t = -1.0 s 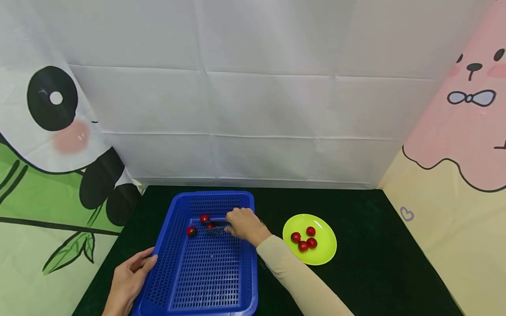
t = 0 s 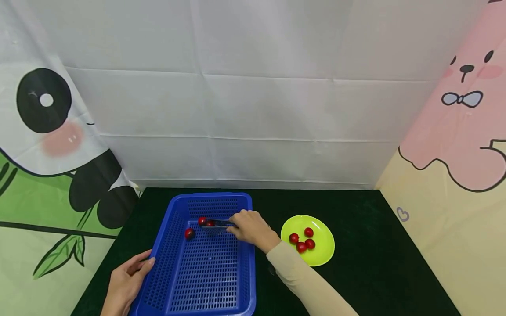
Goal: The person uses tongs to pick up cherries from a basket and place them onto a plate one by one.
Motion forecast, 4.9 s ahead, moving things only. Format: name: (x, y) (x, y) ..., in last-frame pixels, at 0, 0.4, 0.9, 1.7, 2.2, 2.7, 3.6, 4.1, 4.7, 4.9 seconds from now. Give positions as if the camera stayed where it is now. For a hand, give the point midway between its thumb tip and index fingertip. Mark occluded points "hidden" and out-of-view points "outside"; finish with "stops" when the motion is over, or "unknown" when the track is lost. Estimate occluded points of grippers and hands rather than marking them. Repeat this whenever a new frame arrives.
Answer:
metal tongs: (225, 225) (226, 224) (230, 223) (240, 225) (249, 225) (261, 225) (288, 225) (303, 229) (311, 234) (312, 234)
dark red cherry: (210, 224) (211, 222) (213, 219) (222, 218) (230, 216) (241, 213) (268, 209) (285, 212) (296, 219) (297, 220)
right hand: (221, 228) (223, 225) (227, 225) (239, 228) (248, 228) (260, 228) (285, 230) (299, 234) (307, 238) (308, 238)

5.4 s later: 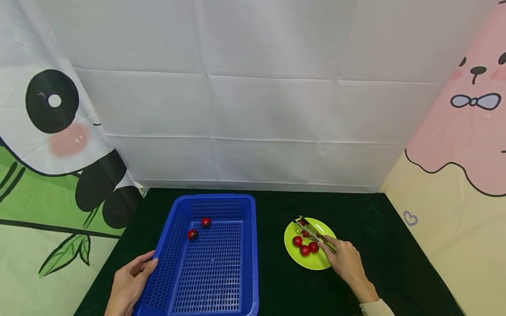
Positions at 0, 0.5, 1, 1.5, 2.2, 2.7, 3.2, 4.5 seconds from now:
metal tongs: (316, 235) (313, 236) (312, 234) (312, 230) (307, 220) (297, 214) (283, 210) (262, 207)
right hand: (312, 240) (311, 241) (310, 238) (310, 233) (304, 226) (295, 219) (283, 215) (261, 211)

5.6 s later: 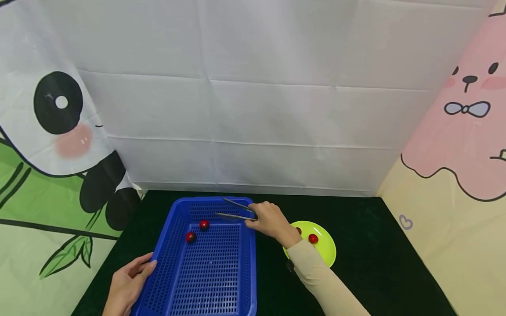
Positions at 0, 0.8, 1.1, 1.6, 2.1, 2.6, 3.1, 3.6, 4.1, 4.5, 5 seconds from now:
metal tongs: (239, 212) (227, 218) (222, 221) (214, 226) (208, 231) (204, 234) (204, 234) (208, 234) (215, 229) (221, 227) (228, 225)
red cherry: (191, 237) (191, 237) (191, 237) (191, 237) (191, 237) (191, 237) (193, 237) (195, 235) (200, 229) (206, 225) (212, 221)
right hand: (240, 214) (226, 223) (220, 225) (213, 230) (207, 235) (203, 236) (201, 237) (205, 236) (214, 232) (220, 231) (227, 228)

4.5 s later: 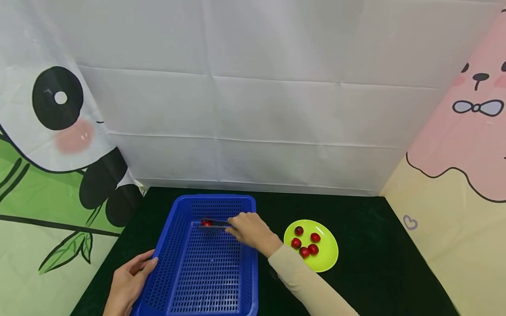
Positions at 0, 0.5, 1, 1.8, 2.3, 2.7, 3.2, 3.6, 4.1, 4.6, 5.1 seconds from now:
metal tongs: (222, 225) (230, 223) (237, 224) (256, 225) (265, 225) (278, 224) (298, 225) (311, 229) (319, 236) (322, 242) (323, 244)
red cherry: (207, 223) (214, 219) (220, 218) (237, 215) (246, 212) (258, 209) (280, 209) (292, 213) (304, 220) (308, 230) (307, 236)
right hand: (221, 229) (228, 227) (237, 231) (254, 229) (263, 230) (275, 230) (295, 232) (307, 235) (317, 242) (320, 247) (321, 249)

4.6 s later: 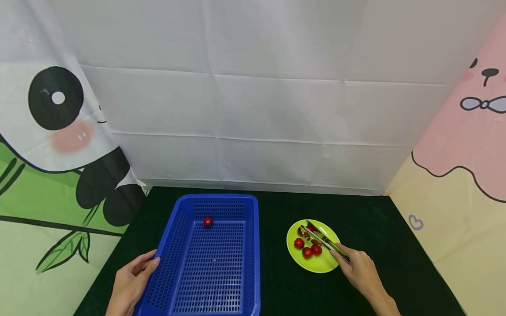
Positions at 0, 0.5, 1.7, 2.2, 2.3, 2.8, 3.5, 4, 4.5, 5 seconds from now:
metal tongs: (326, 242) (327, 245) (323, 235) (319, 229) (317, 227) (310, 221) (298, 214) (289, 208) (279, 205) (271, 205)
right hand: (324, 247) (324, 249) (322, 239) (317, 234) (316, 234) (309, 227) (297, 219) (288, 214) (278, 211) (269, 209)

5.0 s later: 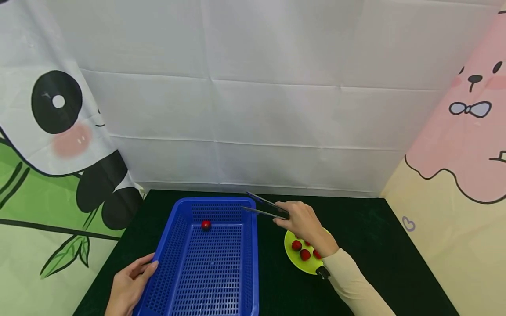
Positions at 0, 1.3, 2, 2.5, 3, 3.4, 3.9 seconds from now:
metal tongs: (269, 208) (246, 211) (235, 215) (231, 218) (226, 221) (223, 223) (221, 223)
right hand: (267, 211) (245, 213) (233, 215) (226, 219) (220, 222) (219, 225) (217, 225)

